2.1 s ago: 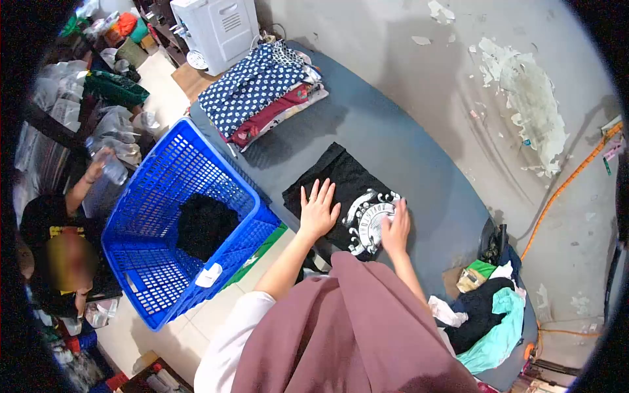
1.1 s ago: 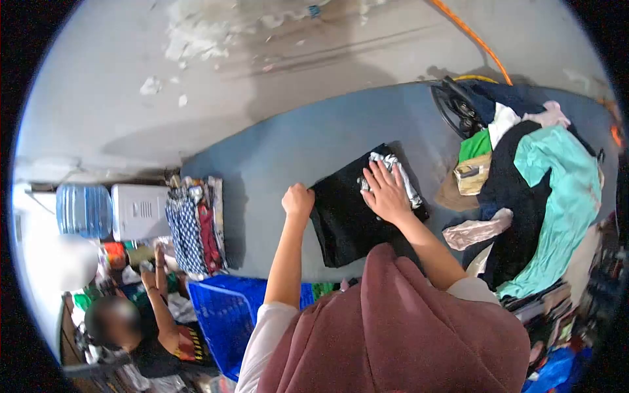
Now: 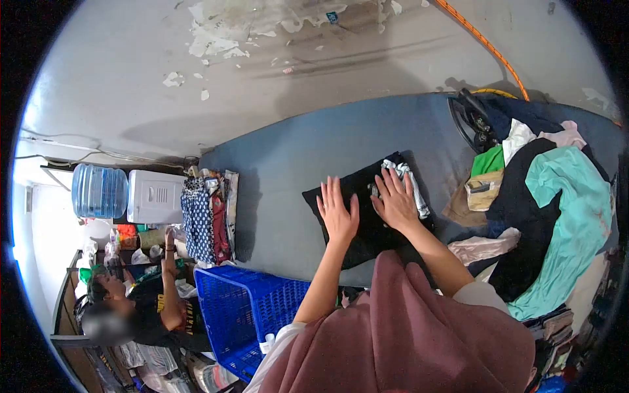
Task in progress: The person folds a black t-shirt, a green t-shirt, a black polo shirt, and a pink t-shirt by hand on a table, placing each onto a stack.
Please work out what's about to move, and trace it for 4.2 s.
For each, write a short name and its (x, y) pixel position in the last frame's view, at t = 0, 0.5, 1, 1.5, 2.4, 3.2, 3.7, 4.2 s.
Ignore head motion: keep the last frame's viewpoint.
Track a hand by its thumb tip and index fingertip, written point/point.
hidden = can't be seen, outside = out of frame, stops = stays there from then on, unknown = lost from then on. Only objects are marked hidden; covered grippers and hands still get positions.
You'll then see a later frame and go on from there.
black t-shirt with white print: (367, 211) (365, 211) (308, 226) (314, 229) (188, 208) (200, 217) (194, 218) (196, 223)
left hand: (353, 197)/(334, 179) (346, 215)/(328, 199) (305, 231)/(338, 227) (271, 216)/(298, 217) (170, 225)/(172, 223) (180, 234)/(169, 238) (203, 217)/(190, 218) (305, 229)/(287, 219)
right hand: (375, 197)/(380, 176) (389, 186)/(400, 165) (301, 239)/(305, 233) (324, 267)/(333, 254) (376, 244)/(382, 230) (375, 245)/(383, 231) stops

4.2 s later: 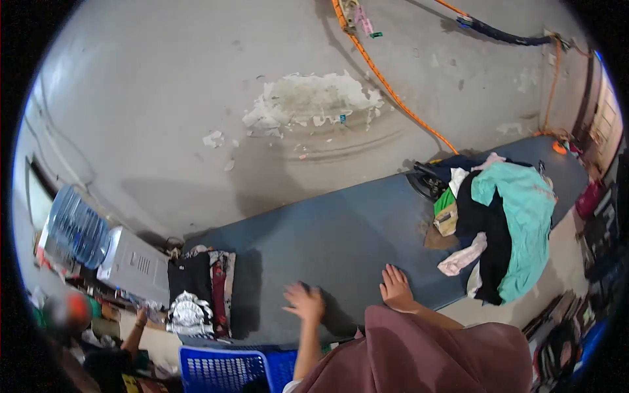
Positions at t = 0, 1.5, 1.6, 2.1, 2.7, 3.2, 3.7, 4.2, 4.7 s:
mint green t-shirt: (526, 221) (523, 202) (510, 207) (456, 268) (462, 255) (496, 216) (448, 247) (436, 250) (420, 249)
black polo shirt: (486, 234) (486, 234) (485, 231) (478, 214) (448, 208) (558, 157) (515, 187) (532, 174) (505, 202)
left hand: (315, 290)/(295, 285) (385, 248)/(378, 248) (392, 228)/(392, 228) (401, 271)/(392, 271) (281, 246)/(285, 244) (289, 235)/(286, 234) (393, 249)/(366, 231) (388, 267)/(365, 257) (377, 276)/(359, 270)
right hand: (382, 285)/(385, 271) (508, 186)/(506, 182) (479, 205)/(474, 199) (479, 233)/(486, 215) (494, 213)/(497, 222) (563, 167)/(557, 160) (499, 200)/(513, 192) (557, 148)/(566, 151) (477, 231)/(477, 220)

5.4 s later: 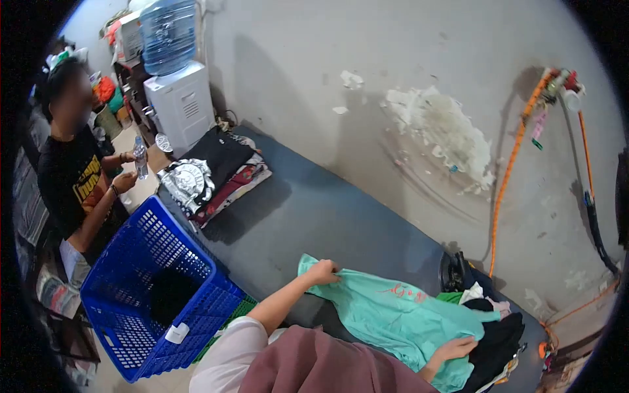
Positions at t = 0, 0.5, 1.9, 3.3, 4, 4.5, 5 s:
mint green t-shirt: (398, 316) (322, 235) (329, 242) (345, 196) (340, 249) (350, 279) (309, 355)
left hand: (339, 278)/(333, 271) (260, 199)/(241, 183) (267, 215)/(254, 202) (276, 116)/(273, 122) (250, 218)/(243, 218) (260, 268)/(262, 274) (110, 304)/(132, 288)
right hand: (473, 337)/(470, 337) (417, 243)/(434, 236) (366, 297)/(374, 298) (463, 207)/(458, 205) (465, 306)/(458, 309) (413, 350)/(416, 357) outside/(461, 391)

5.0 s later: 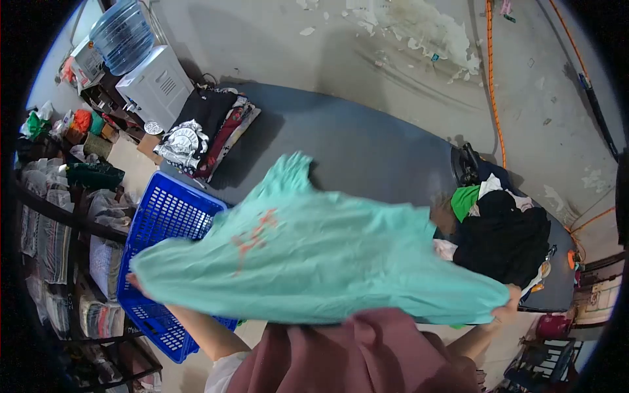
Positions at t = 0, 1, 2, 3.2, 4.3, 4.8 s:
mint green t-shirt: (324, 257) (351, 157) (343, 177) (343, 168) (328, 158) (348, 155)
left hand: (134, 278)/(150, 252) (292, 246)/(298, 205) (247, 145)/(260, 152) (256, 171)/(249, 170) (259, 148)/(274, 160) (262, 138)/(261, 137)
right hand: (491, 309)/(500, 289) (397, 234)/(411, 217) (472, 213)/(456, 207) (438, 232)/(439, 234) (299, 179)/(297, 177) (325, 170)/(326, 155)

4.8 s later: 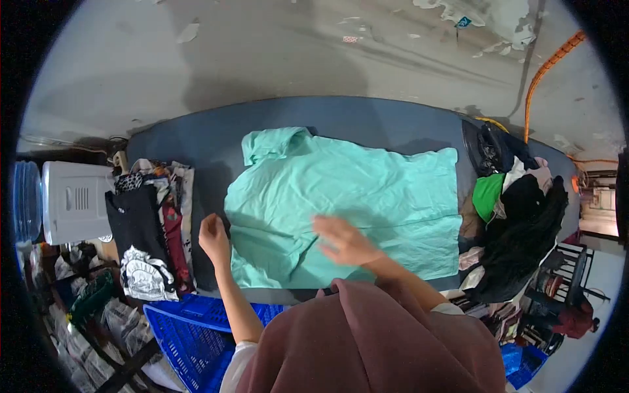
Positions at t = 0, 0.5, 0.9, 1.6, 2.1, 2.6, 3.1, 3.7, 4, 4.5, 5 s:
mint green t-shirt: (344, 211) (331, 207) (323, 237) (328, 239) (313, 249) (320, 248) (309, 272) (337, 252) (343, 232) (291, 312) (286, 277)
left hand: (217, 219)/(215, 216) (255, 128)/(251, 130) (228, 278)/(224, 269) (227, 201)/(229, 202) (238, 212)/(251, 223) (243, 218)/(245, 226) (272, 255)/(252, 241) (278, 256)/(259, 242) (343, 268)/(320, 252) (323, 289)/(332, 267) (325, 286)/(335, 289)
right hand: (323, 246)/(316, 226) (439, 173)/(437, 164) (442, 234)/(445, 222) (411, 229)/(426, 211) (288, 284)/(275, 279) (307, 217)/(301, 218) (288, 260)/(281, 238) (439, 229)/(457, 215) (442, 228)/(458, 218) (258, 244)/(260, 227) (344, 204)/(346, 184)

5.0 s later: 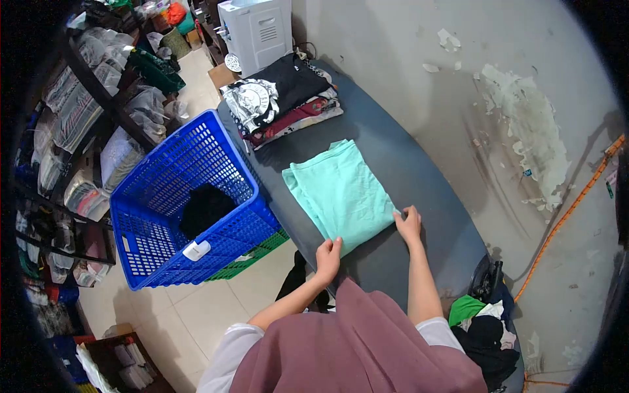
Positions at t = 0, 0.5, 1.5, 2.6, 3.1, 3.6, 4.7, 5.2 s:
mint green t-shirt: (341, 196) (349, 213) (256, 56) (263, 59) (286, 85) (295, 97) stops
black polo shirt: (486, 349) (486, 349) (486, 349) (486, 349) (486, 349) (486, 349) (481, 307) (434, 274)
left hand: (338, 238)/(336, 251) (351, 262)/(349, 277) (265, 33)/(298, 42) (277, 90)/(268, 70) (278, 109)/(277, 84) (347, 244)/(351, 223) (443, 196)/(455, 207) (360, 237)/(368, 239)
right hand: (395, 215)/(405, 209) (377, 227)/(380, 221) (286, 77)/(304, 66) (317, 162)/(323, 152) (381, 256)/(397, 256) (469, 366)/(477, 385) (468, 332)/(468, 329) (459, 332)/(456, 333)

